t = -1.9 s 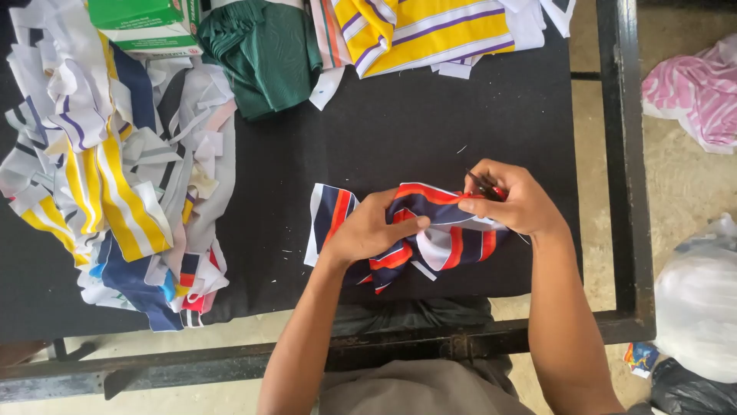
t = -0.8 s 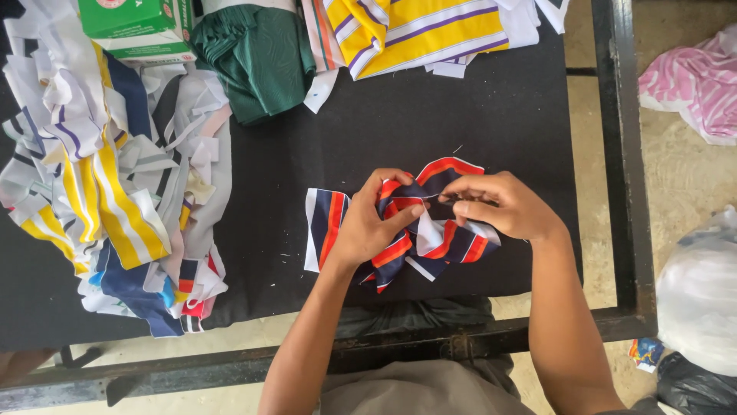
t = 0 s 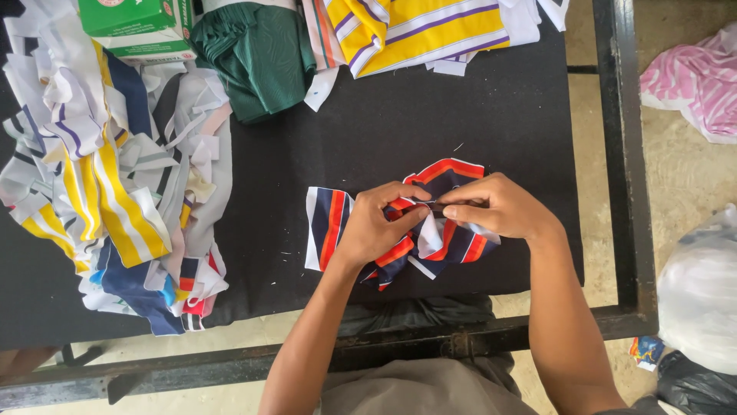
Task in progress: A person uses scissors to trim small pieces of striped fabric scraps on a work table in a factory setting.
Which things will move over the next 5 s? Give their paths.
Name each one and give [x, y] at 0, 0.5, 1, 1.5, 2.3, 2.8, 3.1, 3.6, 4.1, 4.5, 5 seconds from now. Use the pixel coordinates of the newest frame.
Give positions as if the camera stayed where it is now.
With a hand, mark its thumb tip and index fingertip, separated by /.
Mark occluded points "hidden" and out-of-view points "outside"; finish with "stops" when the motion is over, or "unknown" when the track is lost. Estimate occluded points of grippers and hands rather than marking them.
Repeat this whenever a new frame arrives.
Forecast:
right hand: [447, 211]/[435, 206] [444, 209]/[429, 209] [440, 204]/[425, 204] [441, 202]/[424, 201] [437, 205]/[421, 202] stops

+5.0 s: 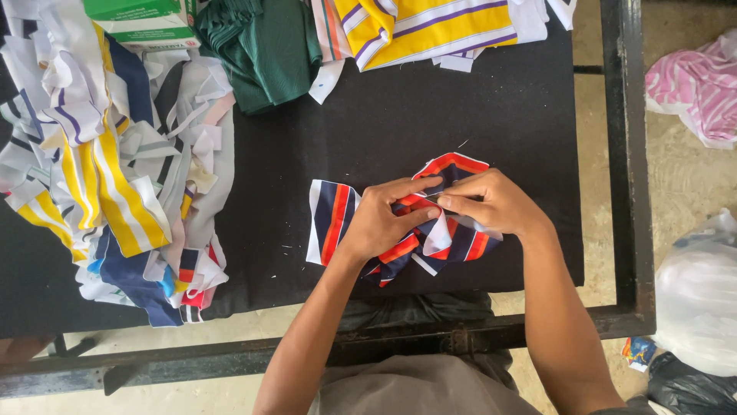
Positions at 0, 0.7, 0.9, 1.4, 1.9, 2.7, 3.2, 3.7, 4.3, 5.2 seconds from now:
left hand: [438, 214]/[441, 179] [436, 212]/[440, 175] [436, 212]/[440, 175] [439, 215]/[440, 176] [439, 216]/[442, 176] [440, 218]/[442, 177] [440, 219]/[443, 178] [407, 190]/[428, 167] [407, 190]/[416, 176] [425, 212]/[424, 184]
right hand: [441, 200]/[427, 200] [440, 200]/[428, 205] [441, 199]/[428, 203] [444, 201]/[430, 206] [442, 200]/[429, 203] [445, 202]/[434, 207] [443, 203]/[432, 206] [444, 202]/[428, 204] [437, 207]/[437, 226] [446, 206]/[428, 203]

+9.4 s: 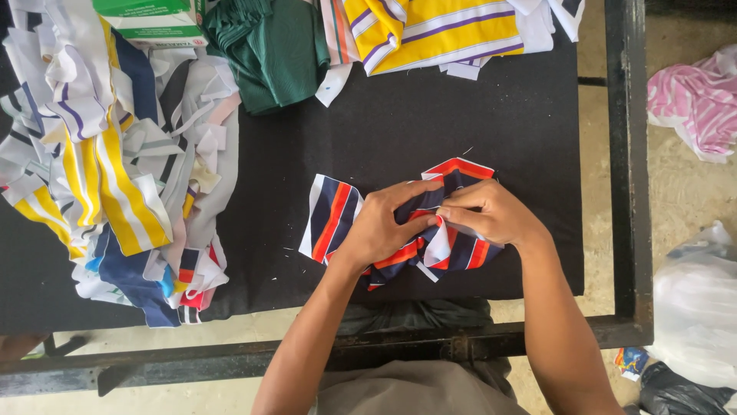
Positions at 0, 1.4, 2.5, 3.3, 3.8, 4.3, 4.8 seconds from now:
small black and red thread scissors: [449, 206] [448, 207] [446, 207] [452, 207] [467, 181] [509, 187] [519, 176]
left hand: [436, 220]/[441, 184] [436, 222]/[440, 183] [435, 221]/[440, 180] [430, 220]/[438, 182] [419, 211]/[424, 198] [416, 226]/[417, 205] [413, 190]/[428, 198]
right hand: [446, 214]/[431, 210] [439, 213]/[425, 214] [438, 213]/[427, 218] [444, 211]/[431, 212] [467, 192]/[444, 164] [482, 209]/[481, 194] [488, 193]/[488, 183]

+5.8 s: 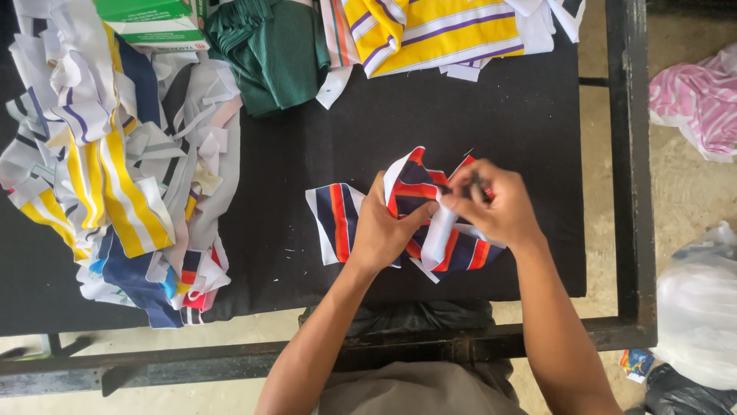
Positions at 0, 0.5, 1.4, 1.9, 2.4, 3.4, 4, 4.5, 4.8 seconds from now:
small black and red thread scissors: [478, 191] [463, 205] [460, 199] [457, 198] [453, 196] [453, 193] [458, 193] [453, 202] [450, 205]
left hand: [435, 204]/[413, 180] [412, 188]/[403, 179] [424, 196]/[408, 167] [430, 201]/[412, 163] [430, 200]/[413, 162] [428, 201]/[408, 164] [417, 189]/[387, 141] [389, 205]/[410, 210] [415, 205]/[429, 187]
right hand: [442, 202]/[453, 188] [438, 211]/[436, 207] [455, 199]/[443, 200] [454, 201]/[442, 203] [445, 196]/[434, 202] [447, 192]/[433, 198] [452, 191]/[437, 192] [450, 203]/[435, 204] [445, 207]/[429, 210]

